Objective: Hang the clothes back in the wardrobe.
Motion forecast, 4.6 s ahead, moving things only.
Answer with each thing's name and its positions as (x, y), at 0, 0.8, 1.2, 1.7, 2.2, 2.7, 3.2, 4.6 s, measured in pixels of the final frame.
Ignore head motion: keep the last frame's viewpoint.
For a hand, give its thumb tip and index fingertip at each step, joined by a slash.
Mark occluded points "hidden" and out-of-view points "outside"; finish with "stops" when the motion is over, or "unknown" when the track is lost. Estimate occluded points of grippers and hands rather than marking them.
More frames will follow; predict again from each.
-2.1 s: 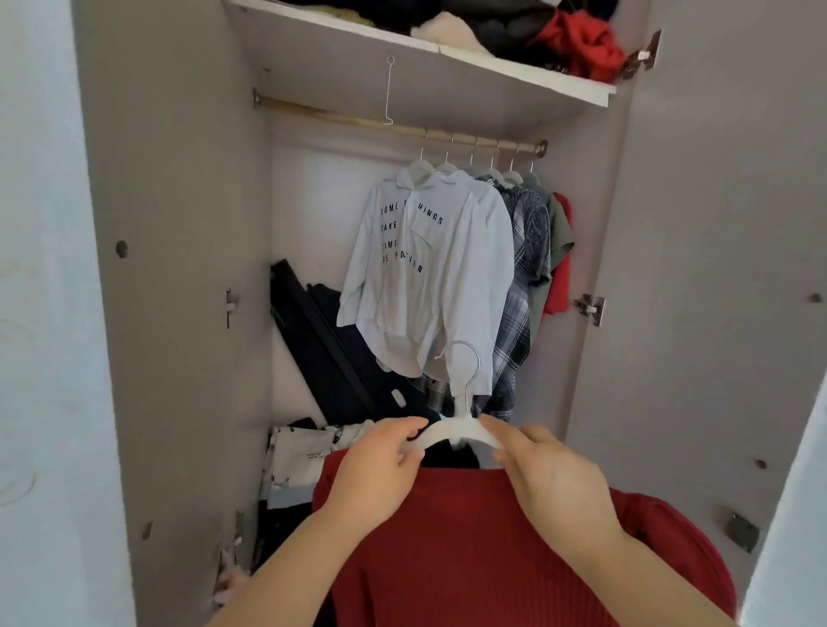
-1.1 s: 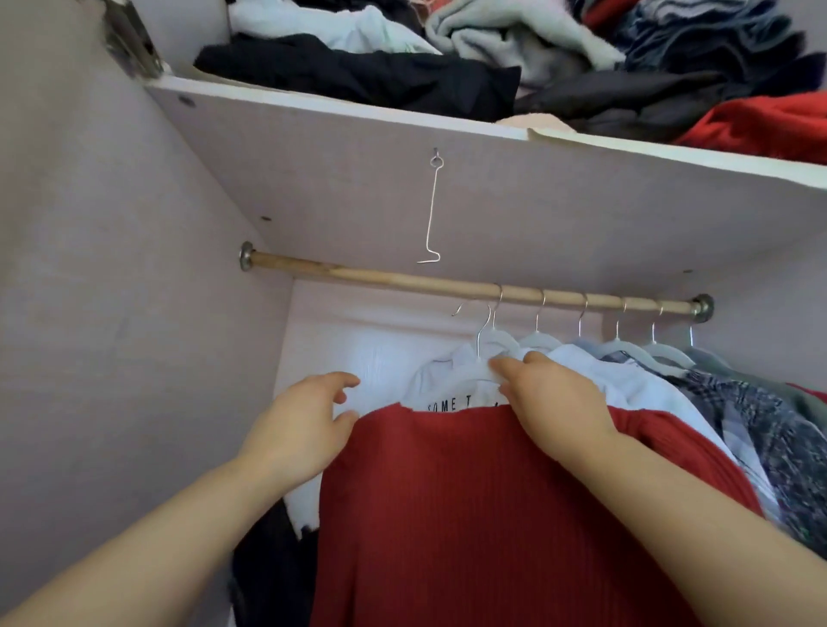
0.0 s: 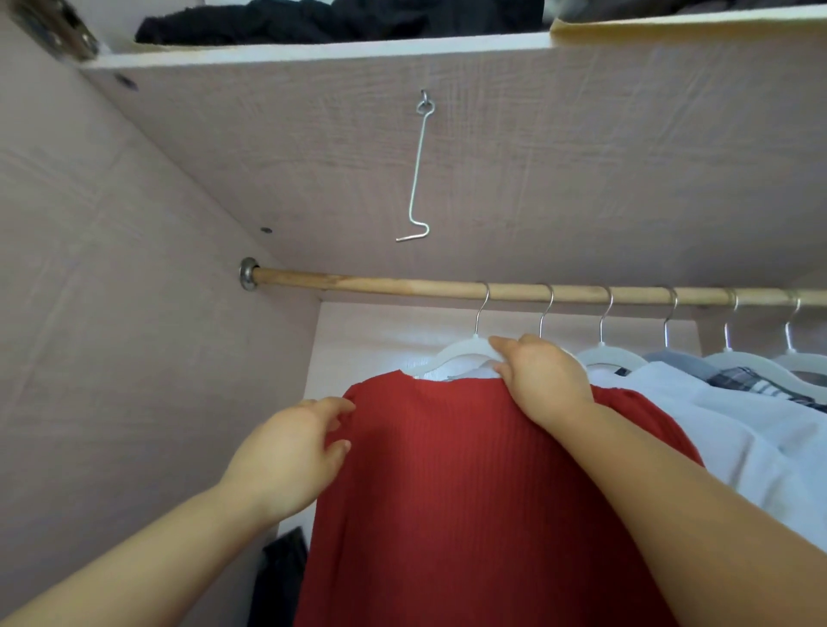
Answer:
right hand: (495, 355)/(489, 333) outside unknown

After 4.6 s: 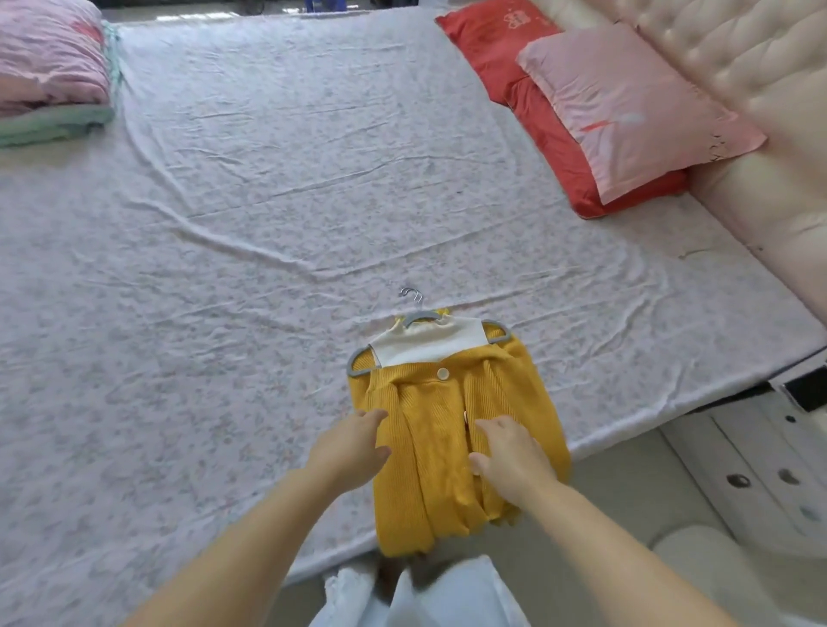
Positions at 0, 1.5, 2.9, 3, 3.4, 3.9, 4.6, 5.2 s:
yellow buttoned cardigan with white top on hanger: (446, 427) (451, 404) outside hidden hidden hidden hidden hidden
left hand: (392, 438)/(387, 400) (393, 344)/(382, 323) unknown
right hand: (467, 445)/(476, 410) (439, 315)/(434, 312) unknown

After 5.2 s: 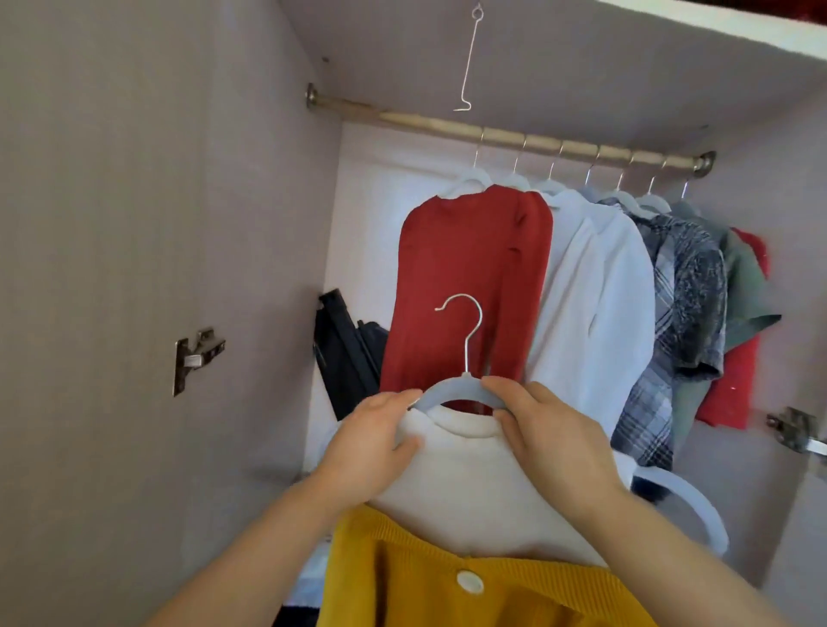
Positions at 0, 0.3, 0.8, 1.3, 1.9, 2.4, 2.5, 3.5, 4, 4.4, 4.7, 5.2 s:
yellow buttoned cardigan with white top on hanger: (472, 562) (460, 404) (440, 279) (435, 260) (420, 279) (420, 291) (420, 291) hidden hidden hidden hidden hidden
left hand: (421, 425)/(424, 377) (391, 303)/(389, 267) (385, 200)/(380, 168) (378, 196)/(374, 164) (376, 241)/(372, 213) (350, 345)/(338, 318) (335, 398)/(318, 370) unknown
right hand: (496, 405)/(479, 365) (480, 287)/(462, 250) (471, 172)/(454, 158) (459, 168)/(445, 160) (441, 203)/(444, 180) (395, 328)/(387, 312) (369, 392)/(363, 373) unknown

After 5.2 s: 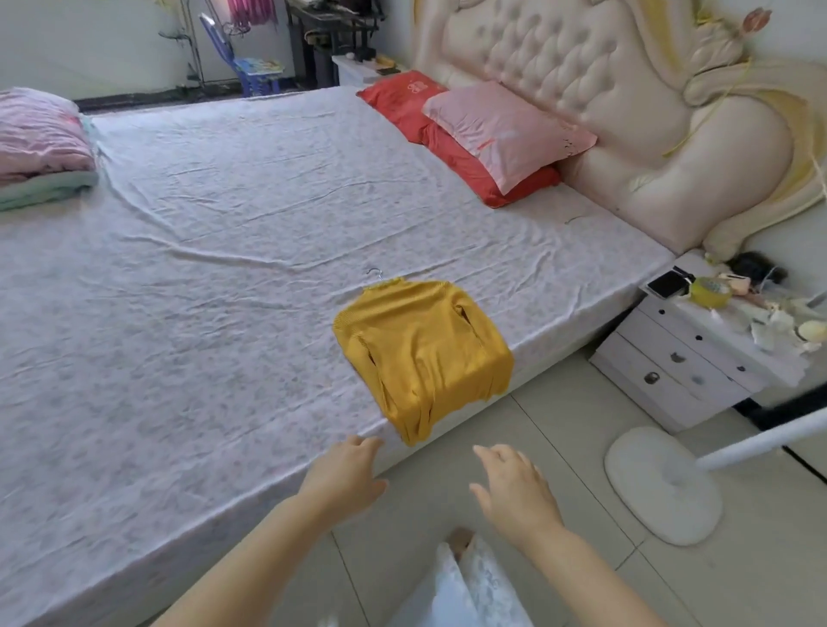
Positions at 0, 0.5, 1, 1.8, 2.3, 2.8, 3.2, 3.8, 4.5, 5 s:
yellow ribbed frill-neck sweater on hanger: (424, 349) (424, 349) (424, 349) (416, 355) (417, 350) (406, 317) (355, 296) (213, 570) hidden hidden
left hand: (386, 472)/(382, 430) (418, 344)/(403, 322) (393, 287)/(379, 274) (380, 296)/(367, 290) (377, 300)/(365, 291) (371, 278)/(356, 253) (327, 248)/(300, 254) outside unknown
right hand: (468, 471)/(472, 432) (468, 324)/(464, 306) (430, 274)/(427, 263) (388, 284)/(386, 278) (395, 287)/(386, 269) (399, 261)/(377, 227) (354, 223)/(329, 204) (149, 459)/(26, 500) unknown

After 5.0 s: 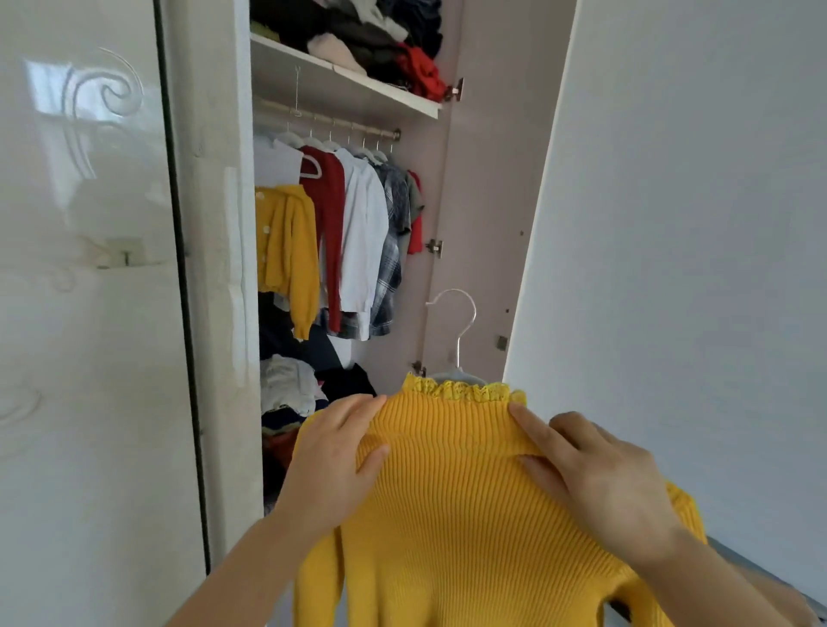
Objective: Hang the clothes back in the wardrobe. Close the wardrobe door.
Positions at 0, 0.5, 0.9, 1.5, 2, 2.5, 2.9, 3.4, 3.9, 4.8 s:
yellow ribbed frill-neck sweater on hanger: (465, 530) (416, 366) (378, 318) (310, 252) (260, 191) (243, 179) (242, 194) (244, 215) stops
left hand: (387, 443)/(381, 393) (368, 312)/(364, 284) (342, 274)/(338, 253) (272, 209)/(264, 190) (236, 157)/(228, 136) (219, 142)/(211, 122) (219, 161)/(209, 144) (236, 201)/(227, 183) (273, 257)/(262, 241) (324, 233)/(322, 207)
right hand: (526, 455)/(517, 408) (441, 306)/(439, 287) (399, 266)/(395, 253) (321, 200)/(316, 180) (272, 142)/(269, 123) (252, 132)/(248, 113) (256, 149)/(253, 129) (275, 189)/(271, 172) (306, 243)/(299, 230) (341, 257)/(340, 235)

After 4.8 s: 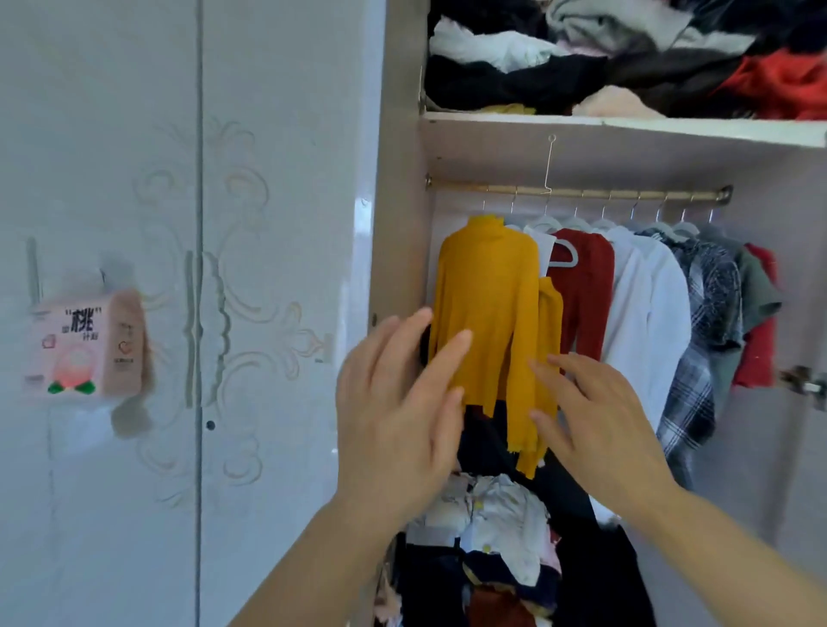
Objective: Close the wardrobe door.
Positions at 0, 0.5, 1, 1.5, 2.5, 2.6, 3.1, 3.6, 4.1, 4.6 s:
left white wardrobe door: (392, 259) (404, 289) (489, 293) (501, 299) (490, 308) (507, 310) stops
right white wardrobe door: outside outside outside outside outside outside outside outside outside (760, 328)
left hand: (452, 377)/(453, 323) (425, 362)/(366, 296) (571, 396)/(566, 328) (591, 398)/(591, 348) (583, 377)/(588, 346) (619, 381)/(625, 351) outside outside outside (677, 312)/(679, 299)
right hand: (531, 408)/(538, 366) (514, 361)/(515, 312) (554, 310)/(542, 273) (593, 316)/(590, 287) (622, 319)/(619, 293) (662, 330)/(662, 303) outside outside outside (670, 401)/(676, 366)

